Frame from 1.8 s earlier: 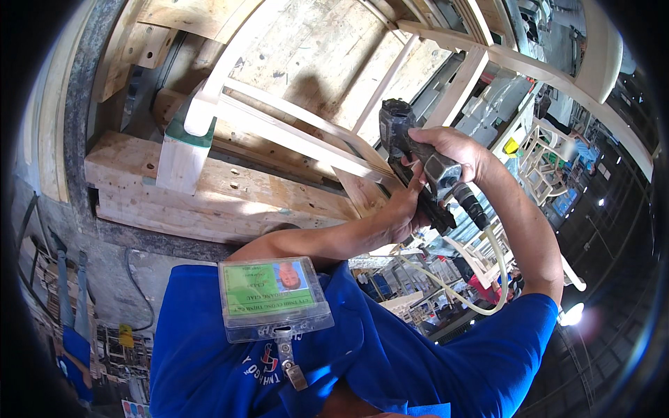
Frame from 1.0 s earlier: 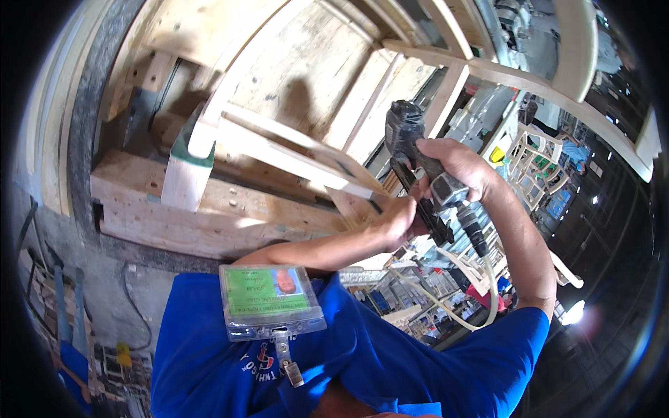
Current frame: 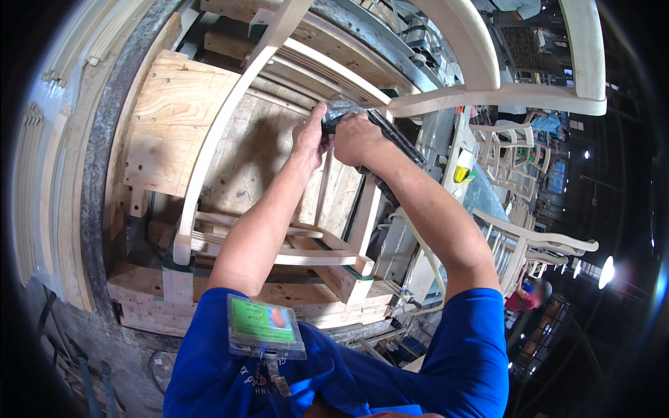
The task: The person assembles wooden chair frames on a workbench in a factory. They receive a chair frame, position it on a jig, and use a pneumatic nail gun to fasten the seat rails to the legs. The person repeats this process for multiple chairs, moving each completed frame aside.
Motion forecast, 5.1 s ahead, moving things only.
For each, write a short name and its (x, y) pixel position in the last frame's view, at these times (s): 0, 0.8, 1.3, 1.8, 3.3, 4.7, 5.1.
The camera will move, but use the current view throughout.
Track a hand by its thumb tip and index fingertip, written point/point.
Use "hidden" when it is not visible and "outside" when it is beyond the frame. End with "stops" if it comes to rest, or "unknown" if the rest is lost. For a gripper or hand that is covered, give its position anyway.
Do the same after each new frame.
gray and black pneumatic nail gun: (358, 120) (360, 119) (360, 118) (324, 99) (311, 145) (248, 235) (254, 235)
left hand: (323, 102)/(329, 115) (325, 99)/(330, 112) (327, 104)/(334, 114) (280, 107)/(304, 104) (269, 135)/(298, 136) (225, 245)/(236, 243) (240, 238)/(249, 241)
right hand: (341, 144)/(352, 123) (336, 142)/(353, 120) (347, 144)/(358, 118) (336, 135)/(311, 107) (333, 164)/(327, 134) (267, 200)/(235, 225) (276, 203)/(257, 222)

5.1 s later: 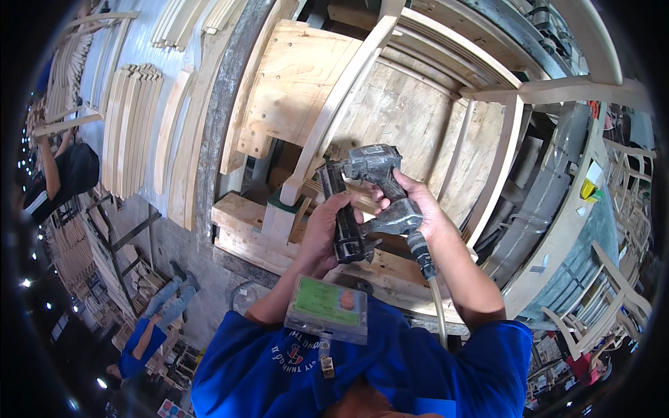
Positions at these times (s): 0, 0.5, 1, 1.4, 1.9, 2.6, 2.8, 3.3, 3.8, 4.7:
gray and black pneumatic nail gun: (366, 194) (402, 121) (384, 91) (383, 89) (380, 109) (349, 151) (350, 154) (371, 141) (425, 171) (425, 162)
left hand: (349, 194)/(358, 198) (367, 61)/(349, 33) (359, 66)/(348, 35) (362, 63)/(353, 33) stops
right hand: (395, 169)/(372, 183) (399, 102)/(393, 120) (381, 82)/(376, 91) (379, 76)/(376, 88) (383, 93)/(389, 108) (345, 139)/(356, 136) (344, 141)/(355, 137) (367, 136)/(375, 134) (425, 172)/(419, 168) (415, 180)/(415, 175)

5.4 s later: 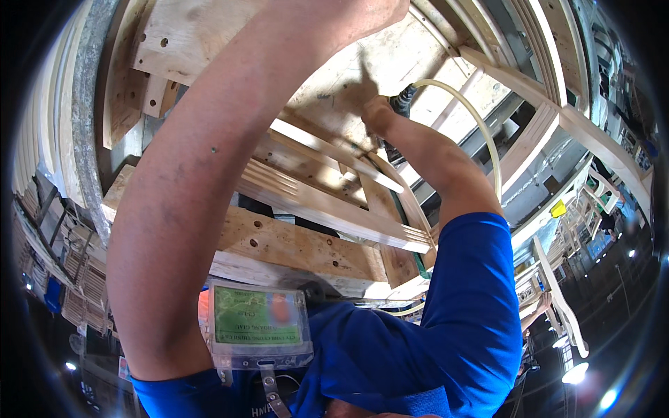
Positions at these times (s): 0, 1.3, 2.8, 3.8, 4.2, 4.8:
gray and black pneumatic nail gun: (395, 113) (405, 74) (432, 69) (380, 77) (437, 177) (456, 360)
left hand: outside outside outside outside outside (303, 89)/(274, 9)
right hand: (341, 96)/(345, 95) (421, 63)/(393, 64) (449, 63)/(422, 54) (389, 75)/(376, 77) (458, 186)/(435, 180) (451, 359)/(456, 354)

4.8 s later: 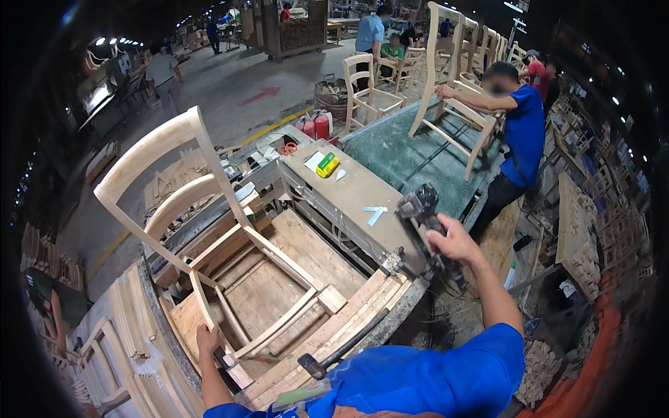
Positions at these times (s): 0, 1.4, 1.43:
left hand: (219, 326)/(205, 325) (229, 365)/(223, 369) (227, 364)/(222, 368)
right hand: (425, 235)/(426, 228) (397, 250)/(401, 251) (396, 249)/(400, 251)

